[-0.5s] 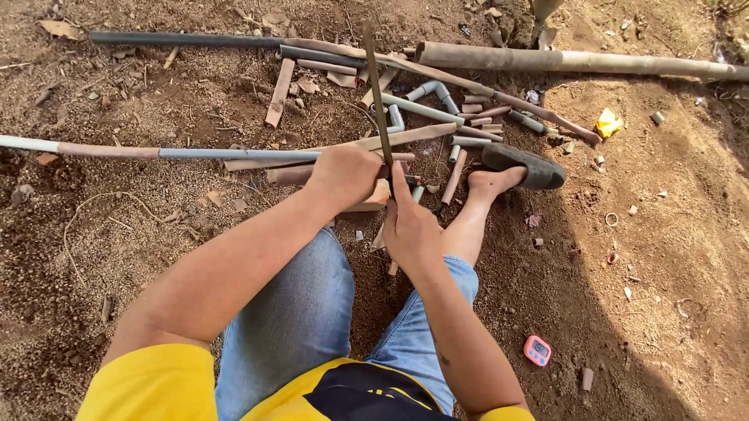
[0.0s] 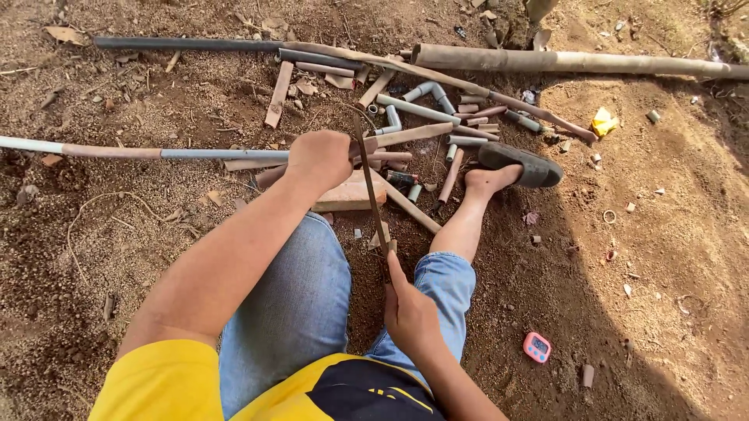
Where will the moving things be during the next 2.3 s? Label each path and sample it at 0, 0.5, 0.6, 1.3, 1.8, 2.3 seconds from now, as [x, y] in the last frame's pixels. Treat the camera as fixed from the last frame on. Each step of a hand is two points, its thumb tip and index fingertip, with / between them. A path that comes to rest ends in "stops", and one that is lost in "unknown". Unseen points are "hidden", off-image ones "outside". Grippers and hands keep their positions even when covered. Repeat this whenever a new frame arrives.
hacksaw: [373, 201] [384, 150] [374, 124] [369, 199] [387, 166] [369, 159]
left hand: [337, 155]/[331, 161] [365, 163]/[360, 169] [372, 161]/[367, 169] [332, 156]/[327, 155] [367, 166]/[362, 169] [352, 157]/[343, 159]
right hand: [390, 291]/[393, 254] [404, 231]/[400, 193] [399, 209]/[398, 169] [393, 291]/[390, 253] [400, 242]/[402, 215] [386, 225]/[385, 203]

